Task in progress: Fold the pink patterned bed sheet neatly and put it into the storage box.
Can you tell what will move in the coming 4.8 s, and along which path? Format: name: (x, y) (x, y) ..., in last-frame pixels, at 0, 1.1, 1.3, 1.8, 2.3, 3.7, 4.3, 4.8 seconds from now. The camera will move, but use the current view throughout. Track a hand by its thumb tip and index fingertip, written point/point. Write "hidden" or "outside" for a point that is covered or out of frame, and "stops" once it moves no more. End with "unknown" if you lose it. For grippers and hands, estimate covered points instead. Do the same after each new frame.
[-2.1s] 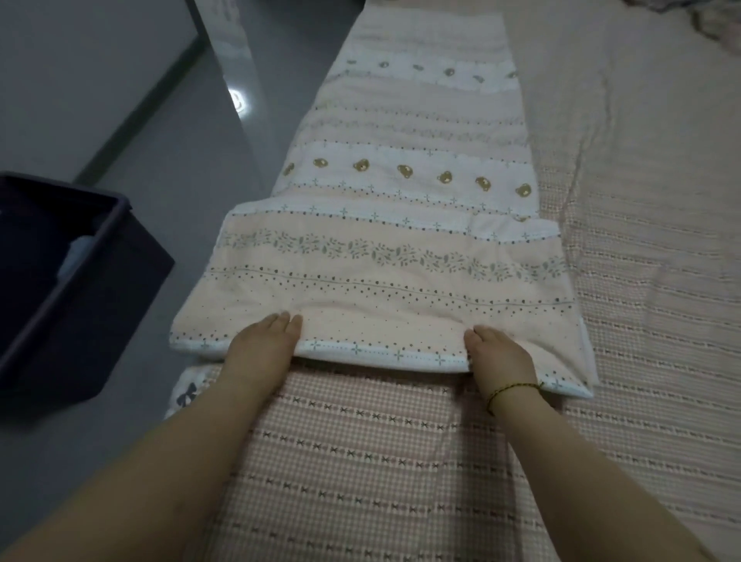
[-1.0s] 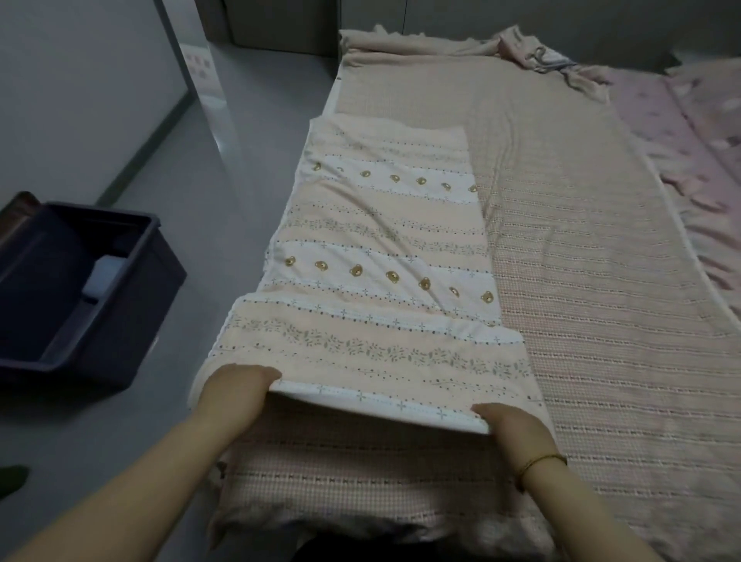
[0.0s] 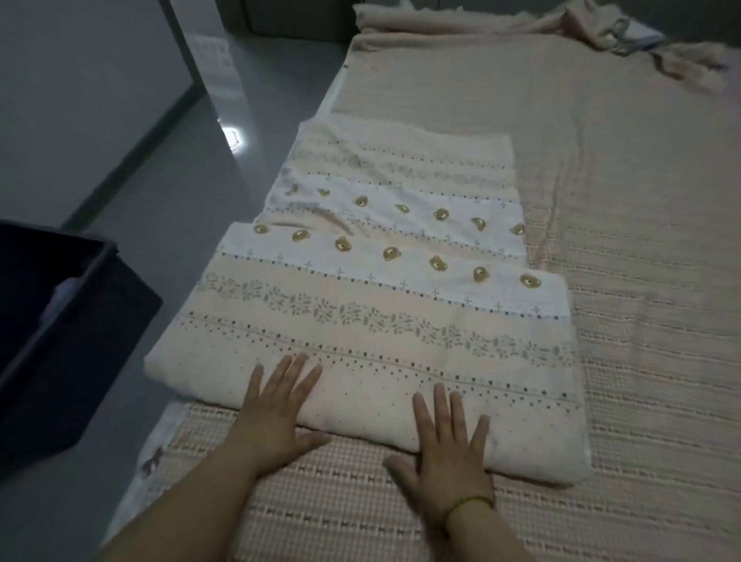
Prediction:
pink patterned bed sheet with bears: (388, 295) (342, 475) (347, 458) (334, 473) outside (375, 382) (371, 545) (365, 519)
left hand: (330, 419)/(319, 371) outside outside outside outside (275, 430)/(312, 375) (280, 483)/(282, 444) (268, 390)/(252, 386)
right hand: (383, 442)/(415, 421) outside outside outside outside (525, 531)/(501, 486) outside (527, 423)/(516, 406)

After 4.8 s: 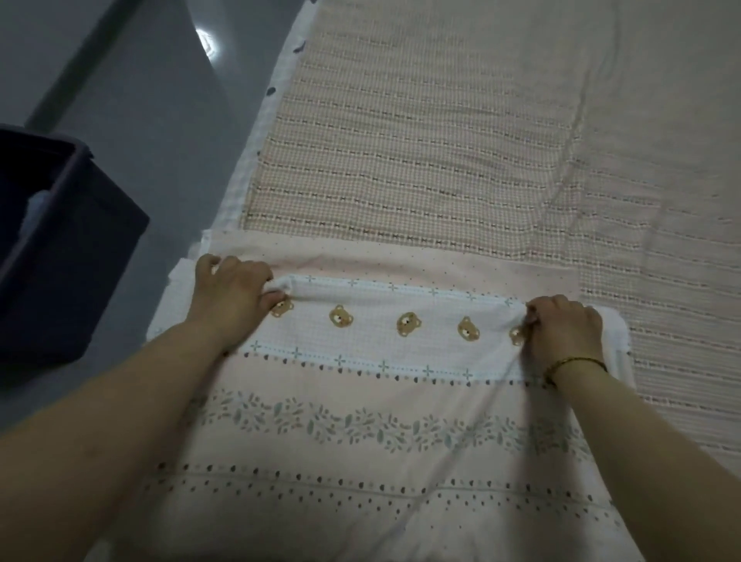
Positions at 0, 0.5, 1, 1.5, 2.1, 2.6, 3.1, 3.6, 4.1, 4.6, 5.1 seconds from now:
pink patterned bed sheet with bears: (382, 400) (375, 385) (369, 404) (393, 400) (388, 413) (436, 453) (526, 482) (560, 429) (553, 434) (539, 437) (518, 422)
left hand: (283, 286)/(266, 282) (284, 248)/(286, 242) (242, 297)/(239, 303) (241, 284)/(242, 247) (229, 306)/(216, 286) (327, 303)/(309, 306) (555, 306)/(556, 315) (593, 324)/(575, 281) (529, 309)/(496, 308) (536, 329)/(484, 313) (513, 302)/(483, 261)
right hand: (539, 319)/(528, 305) (528, 280)/(513, 272) (488, 317)/(499, 298) (291, 317)/(330, 282) unknown

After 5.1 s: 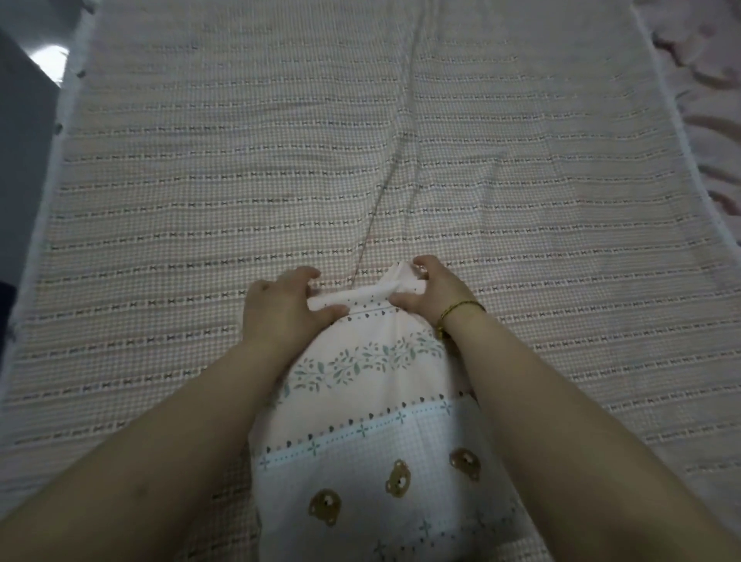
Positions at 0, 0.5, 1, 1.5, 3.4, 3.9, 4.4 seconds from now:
pink patterned bed sheet with bears: (376, 417) (367, 434) (277, 552) hidden outside outside outside
left hand: (345, 301)/(314, 265) (301, 410)/(262, 387) (206, 495)/(186, 441) outside outside outside outside
right hand: (386, 294)/(407, 260) (440, 413)/(483, 382) (379, 455)/(382, 424) unknown

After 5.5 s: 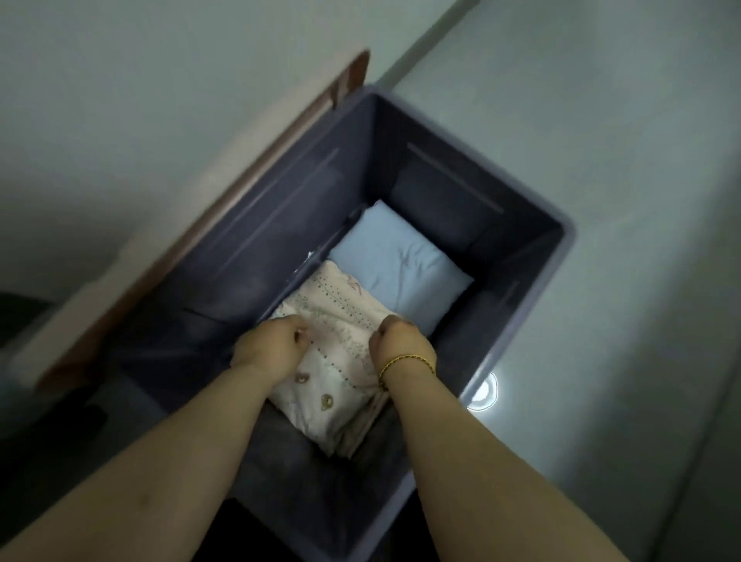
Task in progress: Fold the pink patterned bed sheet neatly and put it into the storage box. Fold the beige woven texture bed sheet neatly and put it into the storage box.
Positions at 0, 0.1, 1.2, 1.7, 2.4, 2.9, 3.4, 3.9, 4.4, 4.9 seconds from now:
left hand: (303, 328)/(307, 318) (313, 301)/(317, 292) unknown
right hand: (380, 328)/(382, 326) (397, 315)/(393, 319) unknown

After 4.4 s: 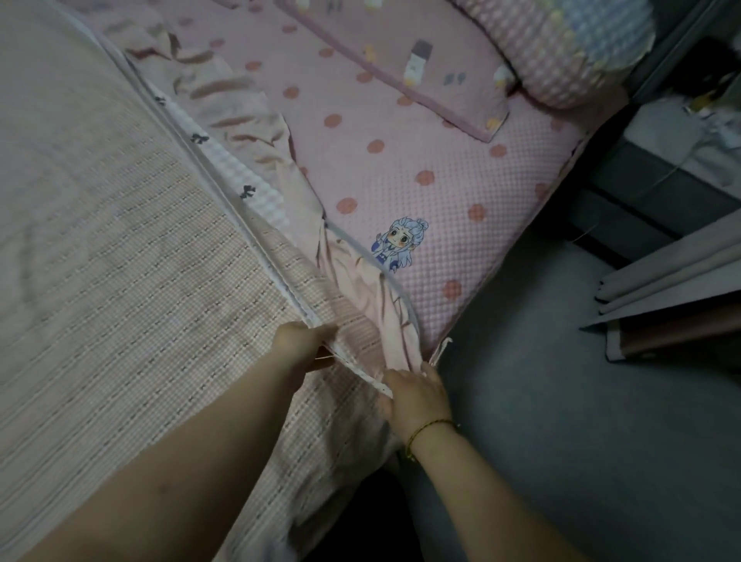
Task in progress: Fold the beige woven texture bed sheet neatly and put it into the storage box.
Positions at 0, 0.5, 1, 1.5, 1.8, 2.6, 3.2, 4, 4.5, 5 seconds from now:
beige woven texture bed sheet: (127, 313) outside outside outside outside outside outside outside outside outside
left hand: (335, 328)/(332, 334) (205, 478)/(196, 497) outside outside outside outside outside outside outside outside
right hand: (378, 416)/(383, 406) outside outside outside outside outside outside outside outside outside

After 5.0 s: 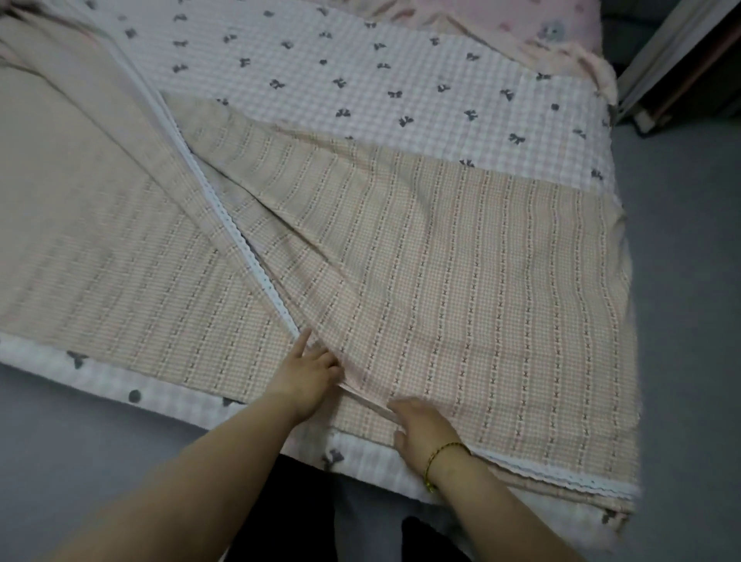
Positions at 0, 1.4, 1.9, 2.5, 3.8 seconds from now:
beige woven texture bed sheet: (301, 267) (263, 253) (269, 254) (230, 252) (57, 197)
left hand: (334, 366)/(348, 353) (229, 301)/(225, 297) (222, 295)/(237, 281) (150, 357)/(166, 360) outside
right hand: (388, 414)/(377, 379) (281, 349)/(282, 340) (281, 377)/(284, 341) (263, 400)/(265, 405) (38, 273)/(64, 293)

